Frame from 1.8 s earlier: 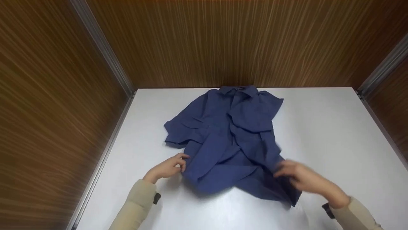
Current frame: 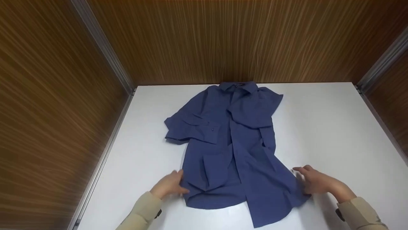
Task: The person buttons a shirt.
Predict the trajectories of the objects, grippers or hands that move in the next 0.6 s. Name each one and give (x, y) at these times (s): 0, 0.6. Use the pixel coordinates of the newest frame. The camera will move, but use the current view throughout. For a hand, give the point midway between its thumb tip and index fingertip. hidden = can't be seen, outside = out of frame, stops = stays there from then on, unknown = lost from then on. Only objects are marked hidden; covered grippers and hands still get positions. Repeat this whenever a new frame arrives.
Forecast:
right hand: (300, 176) (291, 180)

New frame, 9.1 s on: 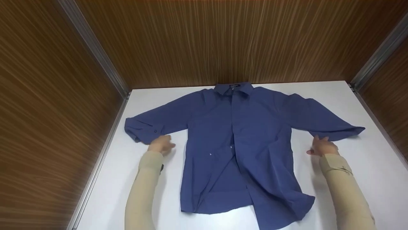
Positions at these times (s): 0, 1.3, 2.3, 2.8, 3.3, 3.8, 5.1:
left hand: (176, 141) (206, 187) (220, 183) (216, 181) (225, 183) (237, 208) (196, 201)
right hand: (318, 138) (299, 203) (291, 203) (287, 198) (315, 182) (302, 178) (288, 195)

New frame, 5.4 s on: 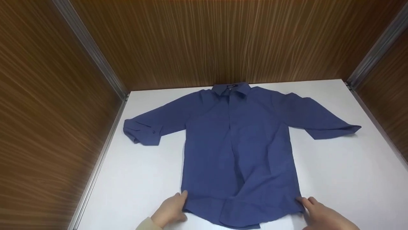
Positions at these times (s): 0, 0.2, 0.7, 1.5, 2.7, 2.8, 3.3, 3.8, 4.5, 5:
left hand: (190, 204) (194, 202) (192, 196) (193, 206) (182, 196) (180, 199) (184, 204) (184, 206) (193, 208) (221, 217)

